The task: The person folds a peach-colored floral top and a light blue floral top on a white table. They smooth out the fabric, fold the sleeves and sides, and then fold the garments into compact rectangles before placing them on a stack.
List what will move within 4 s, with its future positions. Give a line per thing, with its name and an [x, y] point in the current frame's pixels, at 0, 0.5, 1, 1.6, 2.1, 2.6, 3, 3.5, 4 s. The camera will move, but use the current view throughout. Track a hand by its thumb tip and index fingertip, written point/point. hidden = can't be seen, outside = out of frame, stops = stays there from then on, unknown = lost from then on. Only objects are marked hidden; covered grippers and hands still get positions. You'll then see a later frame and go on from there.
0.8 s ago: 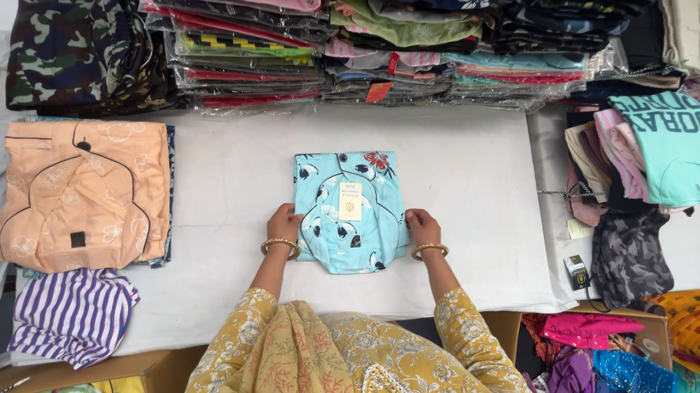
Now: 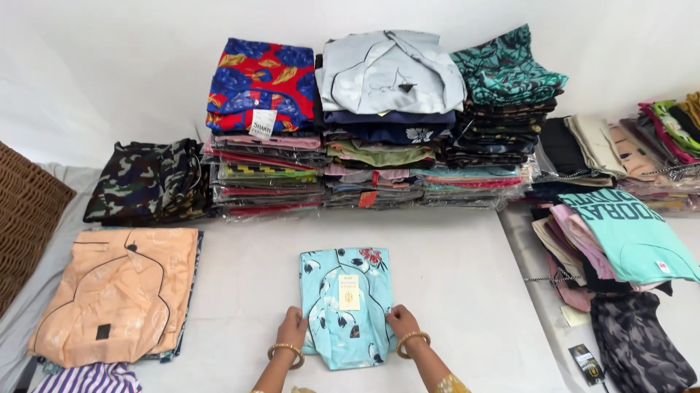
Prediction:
light blue floral top: [348, 306] [349, 304] [322, 317] [106, 242] [135, 270] [139, 270] [145, 265] [114, 267] [114, 273]
left hand: [306, 319]/[300, 315] [303, 326]/[301, 322] [264, 319]/[271, 313] [27, 284]/[40, 272] [68, 303]/[79, 293] [67, 294]/[64, 291] [77, 281]/[63, 277] [72, 296]/[55, 289] [167, 277]/[163, 276]
right hand: [387, 314]/[390, 315] [391, 316]/[399, 313] [361, 295]/[359, 289] [171, 265]/[164, 254] [184, 292]/[180, 280] [192, 248]/[199, 239] [188, 217]/[196, 203] [208, 251]/[208, 249] [194, 271]/[195, 272]

